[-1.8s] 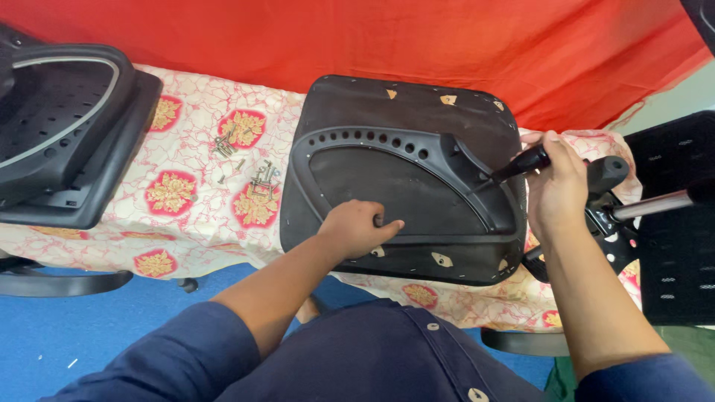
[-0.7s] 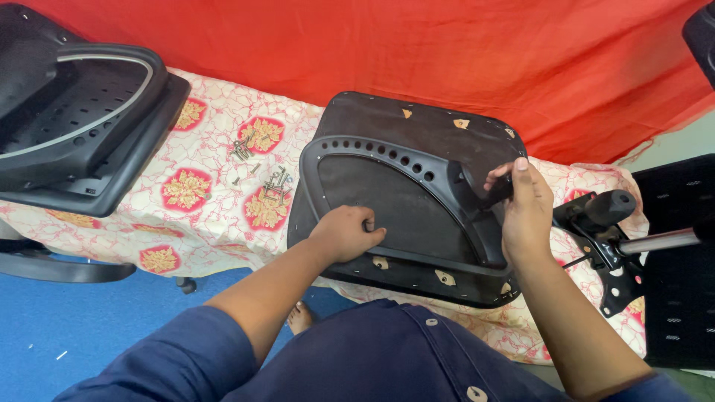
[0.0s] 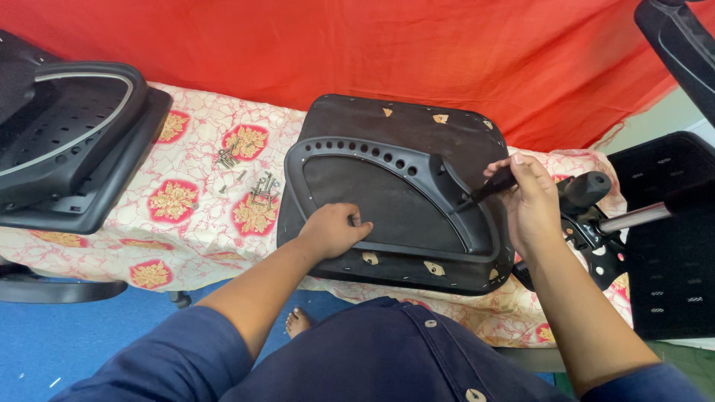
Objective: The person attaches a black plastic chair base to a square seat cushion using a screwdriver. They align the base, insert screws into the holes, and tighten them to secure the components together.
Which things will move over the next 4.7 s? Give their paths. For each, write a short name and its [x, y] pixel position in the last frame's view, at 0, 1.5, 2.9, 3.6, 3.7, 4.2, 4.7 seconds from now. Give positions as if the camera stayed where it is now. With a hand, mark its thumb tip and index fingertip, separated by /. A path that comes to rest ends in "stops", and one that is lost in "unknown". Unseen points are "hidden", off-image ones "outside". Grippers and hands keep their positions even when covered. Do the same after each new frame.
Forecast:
black-handled screwdriver: [493, 185] [473, 188] [482, 178] [476, 182] stops
left hand: [370, 228]/[353, 230] [358, 227]/[342, 229] stops
right hand: [519, 161]/[509, 166] [494, 157]/[494, 164] [506, 142]/[486, 158] [497, 149]/[474, 162] [497, 150]/[469, 159] [503, 148]/[481, 163] [497, 149]/[484, 162]

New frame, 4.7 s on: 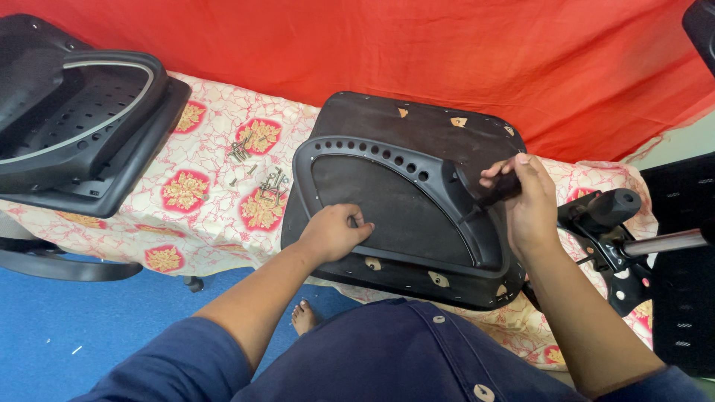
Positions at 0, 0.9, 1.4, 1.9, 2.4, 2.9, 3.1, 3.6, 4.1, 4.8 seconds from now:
right hand: [523, 158]/[509, 170] [525, 152]/[503, 177] [512, 157]/[509, 167] [529, 157]/[510, 173] [537, 153]/[509, 162] [524, 150]/[509, 163] [540, 150]/[514, 169] [544, 155]/[518, 170] [518, 160]/[513, 169] [528, 164]/[511, 165]

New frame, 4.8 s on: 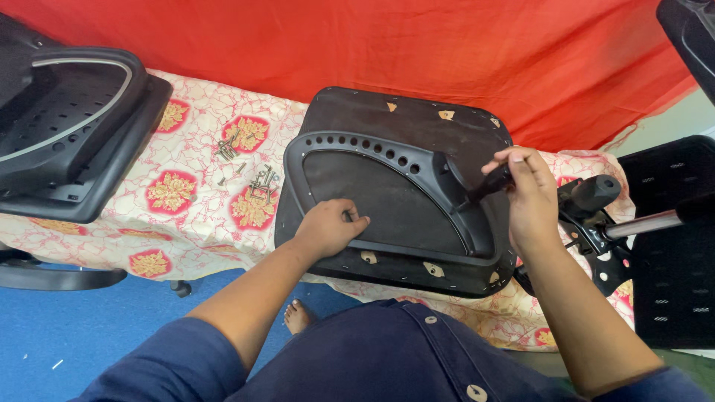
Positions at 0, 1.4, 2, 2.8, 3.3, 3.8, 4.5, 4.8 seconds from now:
black-handled screwdriver: [490, 183] [490, 185] [500, 188] [500, 187] [496, 188] [497, 186] [504, 188] [502, 191]
right hand: [518, 155]/[502, 157] [511, 170]/[514, 157] [505, 179]/[516, 163] [517, 179]/[512, 160] [501, 187]/[523, 155] [506, 183]/[531, 158] [520, 188]/[530, 159] [509, 179]/[528, 161]

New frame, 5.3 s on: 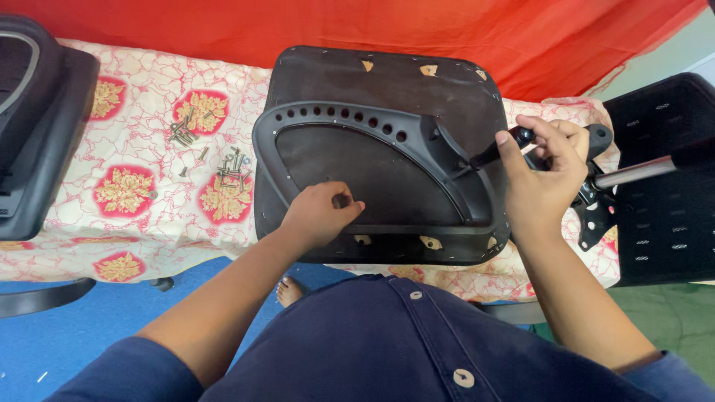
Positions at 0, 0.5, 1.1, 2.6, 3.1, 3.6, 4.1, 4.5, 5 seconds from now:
black-handled screwdriver: [493, 153] [493, 154] [488, 154] [504, 148] [492, 140] [478, 148] [480, 145] [492, 152] [500, 156]
right hand: [502, 144]/[519, 127] [499, 136]/[529, 127] [494, 142]/[530, 132] [521, 136]/[539, 114] [507, 125]/[521, 108] [499, 126]/[517, 112] [490, 123]/[510, 111] [506, 136]/[536, 122] [498, 142]/[534, 120]

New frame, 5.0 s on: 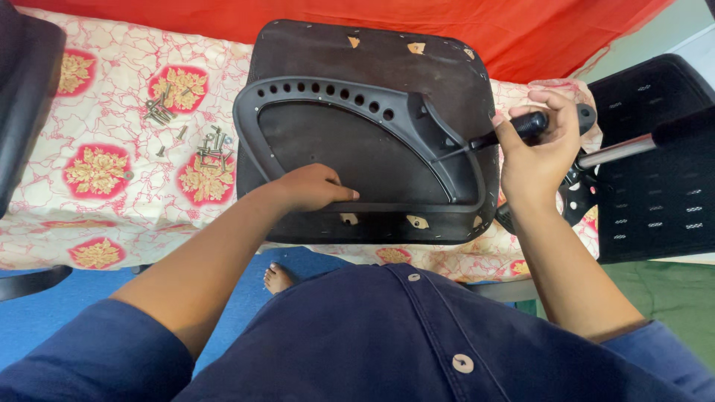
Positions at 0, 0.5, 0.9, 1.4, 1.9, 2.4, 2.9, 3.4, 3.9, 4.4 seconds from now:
black-handled screwdriver: [497, 135] [481, 130] [488, 124] [484, 121] [478, 117] [473, 118] [473, 123] [469, 123] [464, 129] [469, 132]
black plastic loop armrest with holes: [371, 113] [363, 113] [364, 111] [362, 109] [364, 111] [356, 107] stops
left hand: [357, 195]/[339, 195] [398, 149]/[404, 152] [397, 155]/[407, 154] [401, 155]/[405, 146] [408, 160]/[416, 157] [409, 161]/[406, 145] [405, 162]/[404, 150] [406, 154]/[405, 152] [403, 147]/[406, 151] [401, 146]/[404, 150]
right hand: [496, 120]/[533, 97] [487, 124]/[522, 100] [500, 125]/[525, 90] [501, 115]/[520, 87] [479, 109]/[521, 74] [478, 112]/[514, 80] [483, 104]/[506, 89] [492, 119]/[508, 97] [477, 128]/[497, 94] [486, 134]/[506, 101]

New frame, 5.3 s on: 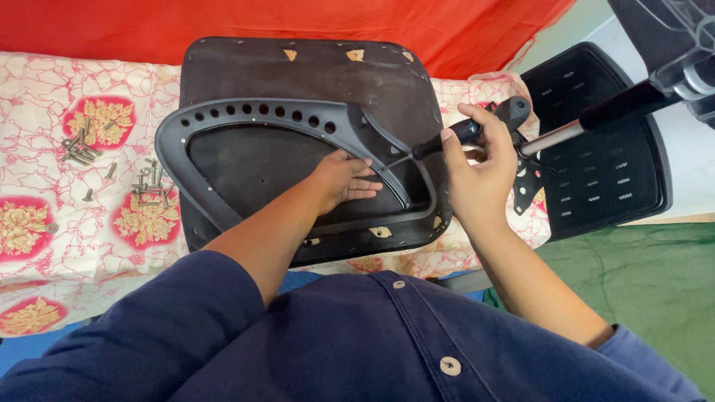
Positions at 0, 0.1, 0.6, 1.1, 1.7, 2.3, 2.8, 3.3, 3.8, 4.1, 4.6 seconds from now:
black-handled screwdriver: [436, 144] [436, 143] [433, 139] [420, 139] [439, 145] [431, 149] [423, 143] [432, 143] [426, 149] [424, 150] [417, 143]
right hand: [445, 134]/[461, 110] [449, 139]/[474, 106] [438, 133]/[458, 101] [424, 131]/[447, 106] [449, 135]/[473, 114] [442, 142]/[458, 125] [435, 142]/[447, 115] [445, 139]/[454, 111] [431, 137]/[442, 123] [429, 141]/[437, 113] [427, 141]/[439, 96]

